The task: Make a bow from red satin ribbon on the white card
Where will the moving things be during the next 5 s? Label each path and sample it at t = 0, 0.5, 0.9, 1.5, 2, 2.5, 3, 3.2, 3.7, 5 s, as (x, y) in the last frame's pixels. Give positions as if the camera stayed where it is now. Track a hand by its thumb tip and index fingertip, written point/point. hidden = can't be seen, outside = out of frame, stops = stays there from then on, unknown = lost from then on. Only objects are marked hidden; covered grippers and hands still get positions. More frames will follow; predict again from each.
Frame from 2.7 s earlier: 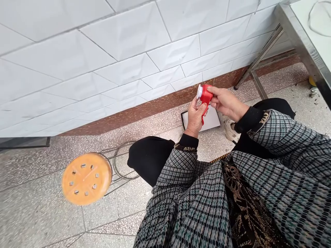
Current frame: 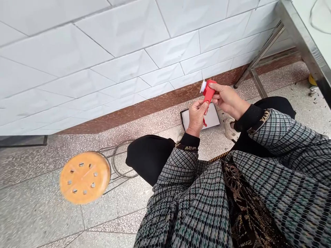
red satin ribbon on a white spool: (208, 89) (202, 103) (204, 95) (204, 101) (204, 95) (204, 101) (203, 96) (205, 96) (202, 96) (199, 95)
left hand: (208, 100)/(206, 103) (207, 111)/(202, 98) (205, 100)/(203, 101) (206, 110)/(203, 97) (206, 101)/(204, 99) (208, 109)/(203, 101) (206, 103)/(202, 103) (208, 103)/(205, 101) (206, 102)/(203, 103) (204, 102)/(199, 93)
right hand: (205, 83)/(209, 87) (201, 95)/(204, 95) (200, 92)/(205, 96) (203, 95)/(204, 94) (202, 91)/(206, 96) (204, 95)/(206, 95) (199, 93)/(204, 98) (204, 89)/(206, 91) (198, 94)/(204, 98) (199, 90)/(200, 89)

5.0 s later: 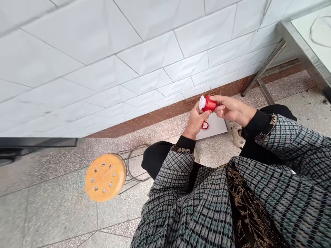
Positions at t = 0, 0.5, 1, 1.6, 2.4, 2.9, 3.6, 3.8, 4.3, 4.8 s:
red satin ribbon on a white spool: (208, 104) (193, 83) (198, 94) (200, 91) (203, 91) (200, 94) (203, 96) (201, 94) (204, 93) (207, 90)
left hand: (213, 110)/(208, 102) (197, 88)/(195, 90) (203, 102)/(199, 89) (203, 98)/(202, 94) (207, 98)/(205, 94) (206, 98)/(203, 96) (209, 101)/(204, 97) (207, 99)/(204, 97) (208, 101)/(204, 96) (205, 102)/(198, 109)
right hand: (208, 99)/(209, 98) (191, 82)/(197, 89) (201, 89)/(200, 87) (199, 86)/(202, 90) (204, 86)/(206, 90) (200, 89)/(202, 94) (203, 91)/(204, 93) (199, 91)/(203, 97) (206, 87)/(207, 87) (208, 84)/(209, 86)

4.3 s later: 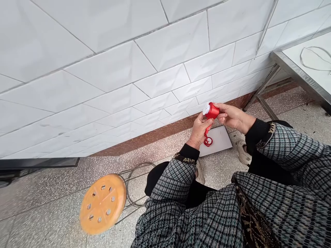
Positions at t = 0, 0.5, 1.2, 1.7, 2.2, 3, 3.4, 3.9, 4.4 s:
left hand: (215, 118)/(211, 113) (213, 120)/(205, 126) (215, 122)/(210, 121) (215, 121)/(211, 121) (215, 121)/(210, 120) (211, 119)/(208, 119) (215, 120)/(212, 126) (216, 123)/(210, 111) (212, 121)/(211, 118)
right hand: (212, 106)/(213, 106) (214, 103)/(216, 105) (213, 104)/(215, 107) (215, 104)/(217, 106) (215, 103)/(217, 106) (216, 103)/(217, 105) (218, 103)/(220, 104) (214, 110)/(215, 110) (214, 110)/(215, 112)

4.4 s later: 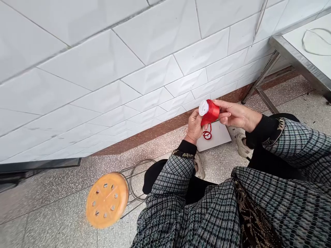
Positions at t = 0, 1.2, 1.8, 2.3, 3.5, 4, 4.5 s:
red satin ribbon on a white spool: (209, 110) (209, 102) (210, 107) (210, 107) (207, 108) (210, 107) (211, 111)
left hand: (208, 117)/(207, 113) (211, 111)/(209, 114) (212, 115)/(212, 121) (212, 115)/(210, 118) (212, 114)/(209, 112) (212, 115)/(211, 121) (215, 119)/(207, 106)
right hand: (210, 105)/(210, 106) (205, 100)/(211, 105) (210, 101)/(212, 102) (211, 101)/(212, 100) (204, 108)/(208, 111) (211, 100)/(212, 101) (211, 105)/(212, 105)

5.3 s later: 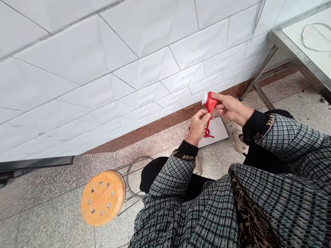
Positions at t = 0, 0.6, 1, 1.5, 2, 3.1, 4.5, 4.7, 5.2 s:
red satin ribbon on a white spool: (210, 101) (207, 100) (204, 99) (204, 101) (203, 106) (205, 99) (206, 99) (206, 99) (205, 107)
left hand: (212, 112)/(207, 115) (209, 111)/(205, 114) (206, 109)/(203, 110) (207, 110)/(197, 117) (208, 113)/(202, 105) (207, 109)/(201, 116) (208, 110)/(204, 115) (207, 110)/(201, 117) (211, 113)/(202, 102)
right hand: (209, 95)/(213, 98) (208, 95)/(209, 96) (205, 94)/(206, 95) (205, 96)/(206, 96) (203, 101)/(204, 101) (207, 94)/(207, 96) (207, 95)/(209, 96) (207, 95)/(209, 96) (206, 101)/(207, 100)

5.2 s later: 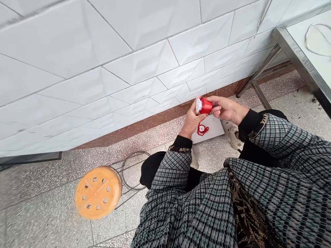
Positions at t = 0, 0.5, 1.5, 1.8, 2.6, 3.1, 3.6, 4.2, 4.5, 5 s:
red satin ribbon on a white spool: (204, 106) (205, 101) (206, 103) (206, 103) (204, 103) (210, 96) (207, 100) (207, 109) (206, 110) (210, 96)
left hand: (209, 113)/(201, 100) (209, 108)/(207, 108) (208, 109)/(202, 103) (208, 112)/(203, 98) (206, 108)/(203, 107) (210, 112)/(205, 116) (208, 112)/(203, 116) (211, 119)/(203, 101) (210, 119)/(200, 103) (209, 108)/(206, 107)
right hand: (205, 100)/(206, 99) (203, 99)/(207, 103) (208, 97)/(208, 97) (208, 97)/(208, 97) (203, 101)/(205, 104) (210, 91)/(212, 92) (209, 95)/(210, 95) (207, 103)/(208, 103) (206, 103)/(208, 104) (207, 94)/(213, 99)

